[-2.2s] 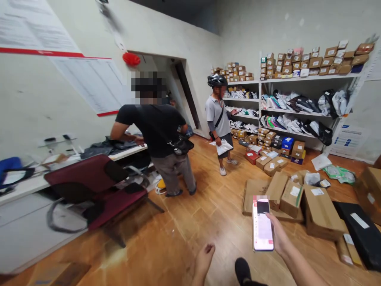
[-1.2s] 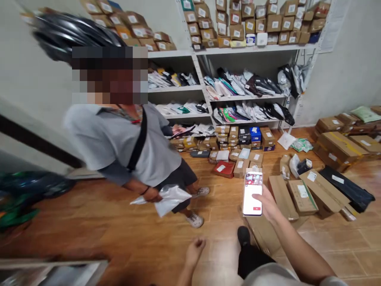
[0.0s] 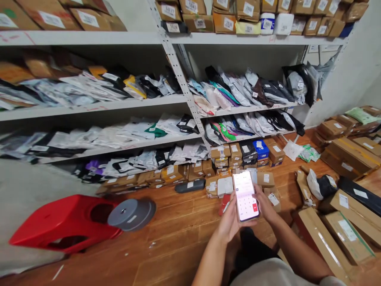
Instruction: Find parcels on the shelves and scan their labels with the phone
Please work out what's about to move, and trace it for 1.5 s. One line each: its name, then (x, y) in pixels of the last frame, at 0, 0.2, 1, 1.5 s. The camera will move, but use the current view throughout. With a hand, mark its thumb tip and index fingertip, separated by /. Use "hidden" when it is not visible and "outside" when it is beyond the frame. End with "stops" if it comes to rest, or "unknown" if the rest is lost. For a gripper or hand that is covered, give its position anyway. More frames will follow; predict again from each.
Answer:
smartphone: (245, 195) (236, 178) (203, 163) (144, 176)
left hand: (236, 194)/(238, 186) (229, 178)/(231, 172) (197, 166)/(198, 162) (127, 182)/(139, 172)
right hand: (251, 196)/(248, 185) (236, 175)/(236, 171) (208, 163)/(201, 159) (140, 180)/(144, 171)

